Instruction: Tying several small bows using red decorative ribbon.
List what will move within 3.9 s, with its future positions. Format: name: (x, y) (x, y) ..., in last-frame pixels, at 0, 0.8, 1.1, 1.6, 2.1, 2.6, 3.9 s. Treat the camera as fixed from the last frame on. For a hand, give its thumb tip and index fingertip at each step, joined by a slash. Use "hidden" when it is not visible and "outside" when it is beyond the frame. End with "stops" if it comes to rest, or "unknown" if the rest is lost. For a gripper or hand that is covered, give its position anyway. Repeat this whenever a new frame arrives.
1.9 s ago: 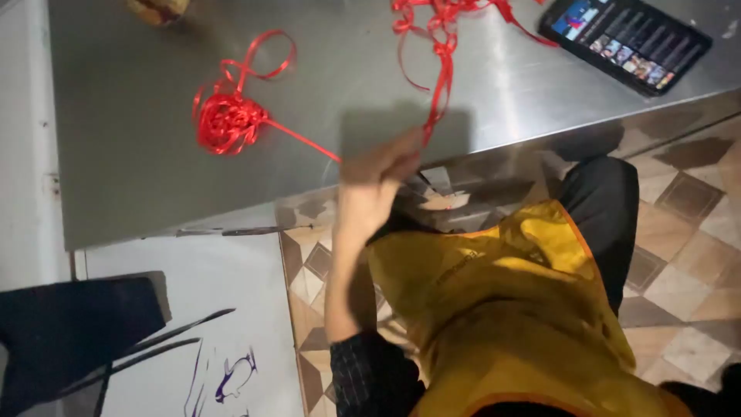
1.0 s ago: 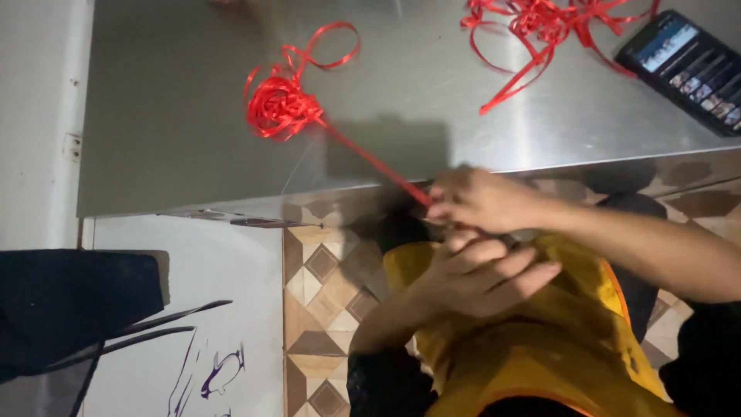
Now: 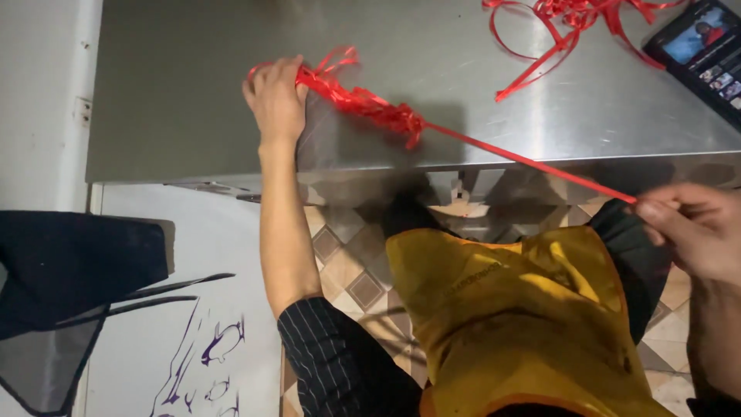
long coiled red ribbon: (353, 101) (327, 107) (389, 70) outside outside outside (380, 51)
bunch of red ribbon bows: (573, 17) (573, 17) (573, 17) outside outside outside outside
left hand: (304, 88)/(297, 57) (376, 118)/(379, 108) (419, 47)/(422, 27) outside outside outside outside
right hand: (642, 206)/(634, 214) (622, 197)/(620, 198) (538, 112)/(556, 67) outside outside outside outside

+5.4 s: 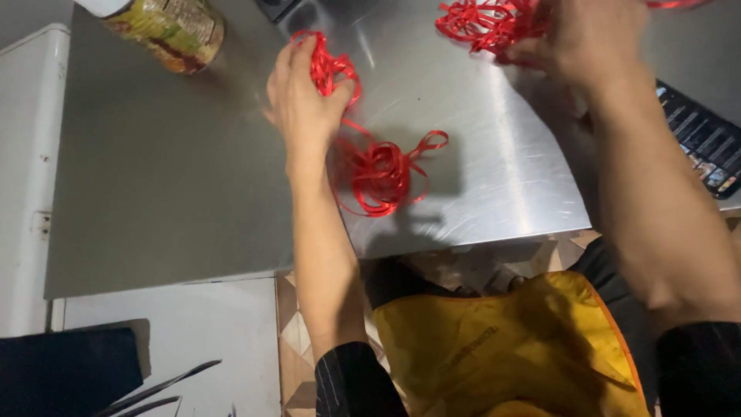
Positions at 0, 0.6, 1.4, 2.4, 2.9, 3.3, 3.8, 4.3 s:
long coiled red ribbon: (361, 145) (344, 129) stops
bunch of red ribbon bows: (509, 25) (483, 25) (507, 31) (489, 25) (495, 31) (524, 32) (557, 32) (557, 32)
small red ribbon bow: hidden hidden hidden (424, 46) (461, 62) (453, 48) (454, 85) (481, 108)
left hand: (347, 84)/(309, 41) (425, 71)/(441, 30) (436, 131)/(410, 120) (386, 55)/(383, 36) (464, 82)/(467, 61) (426, 71)/(444, 81) (443, 91)/(440, 85) (466, 95)/(469, 75)
right hand: (523, 56)/(548, 24) (510, 44)/(511, 45) outside (470, 54)/(474, 48) (484, 54)/(484, 36) unknown

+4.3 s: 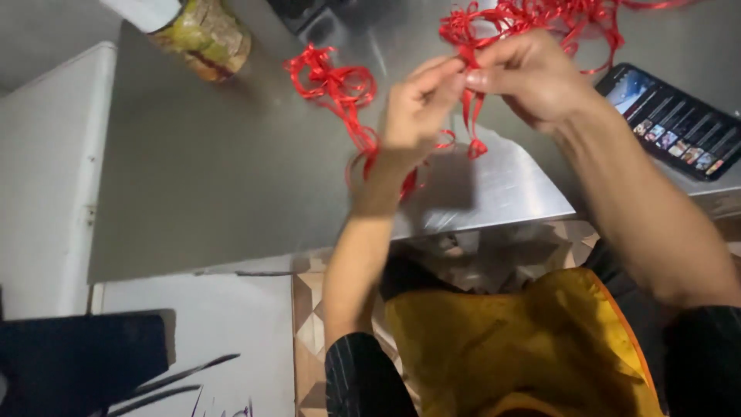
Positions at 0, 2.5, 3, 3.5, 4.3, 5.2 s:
small red ribbon bow: (471, 93) (524, 282) (518, 285) (517, 304) (516, 331) (514, 322)
blue-handled scissors: hidden hidden (591, 328) (568, 336) (569, 343) (580, 315)
left hand: (456, 80)/(460, 64) (522, 284)/(525, 281) (512, 291)/(513, 290) (518, 299)/(510, 276) (523, 301)/(526, 308) (521, 305)/(531, 306)

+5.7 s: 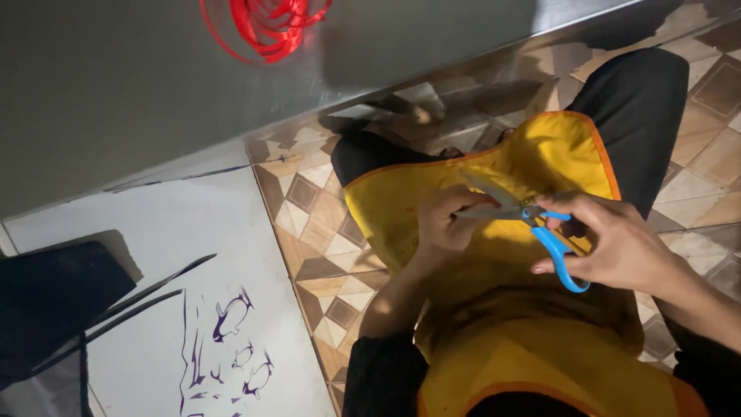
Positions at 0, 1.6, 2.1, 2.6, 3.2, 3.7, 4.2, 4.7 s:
long coiled red ribbon: (269, 23) (269, 23) (269, 23) (269, 23) (269, 23) outside (154, 10) (110, 10)
blue-handled scissors: (535, 218) (634, 161) hidden hidden hidden hidden hidden hidden
right hand: (541, 270)/(547, 207) (619, 196)/(647, 147) unknown

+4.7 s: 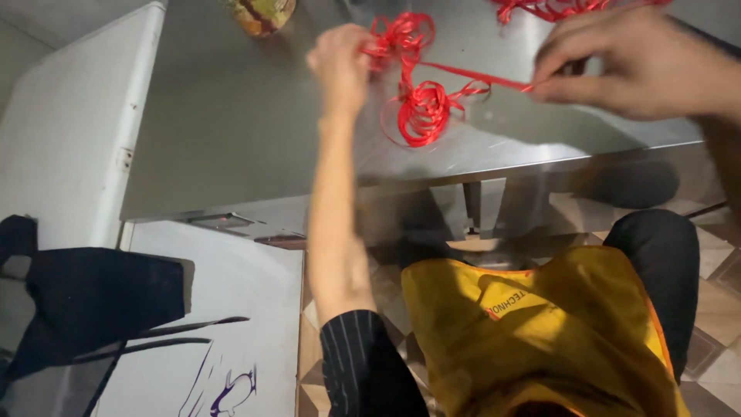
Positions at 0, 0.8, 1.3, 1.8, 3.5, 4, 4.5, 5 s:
long coiled red ribbon: (415, 81) (439, 90) (457, 81) (452, 90) (464, 76) (458, 74) (472, 86) (433, 80)
left hand: (366, 51)/(370, 40) (444, 49)/(446, 10) (452, 34)/(457, 16) (437, 49)/(445, 31) (449, 46)/(443, 39) (420, 46)/(420, 39) (464, 57)/(462, 48) (333, 47)/(331, 41)
right hand: (547, 103)/(541, 90) (526, 14)/(524, 5) (498, 39)/(501, 36) (509, 26)/(512, 32) (490, 50)/(521, 10) (542, 10)/(541, 18) (507, 35)/(502, 30) (535, 20)/(521, 21)

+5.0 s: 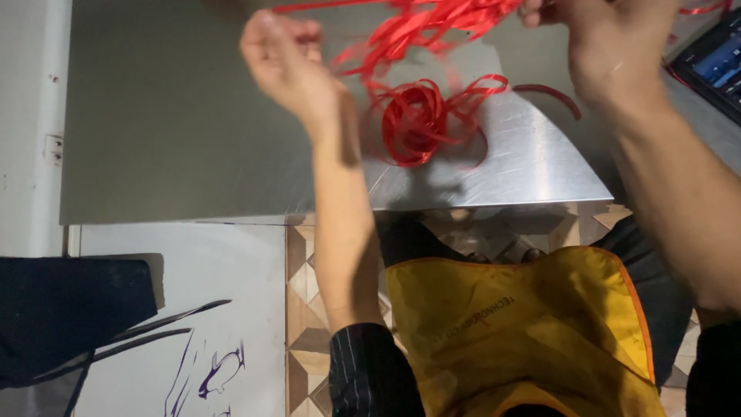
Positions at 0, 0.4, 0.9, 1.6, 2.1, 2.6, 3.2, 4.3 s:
long coiled red ribbon: (419, 70) (419, 72) (462, 90) (459, 81) (453, 79) (461, 85) (459, 87) (440, 72)
left hand: (287, 16)/(284, 6) (256, 25)/(260, 21) (485, 63)/(490, 29) (462, 40)/(459, 33) (453, 32)/(448, 22) (478, 49)/(464, 35) (463, 43)/(465, 40) (366, 0)/outside
right hand: outside outside outside/(556, 25) (504, 36)/(516, 18) (517, 17)/(516, 27) (511, 31)/(510, 41) (500, 41)/(515, 16) (561, 10)/(556, 9)

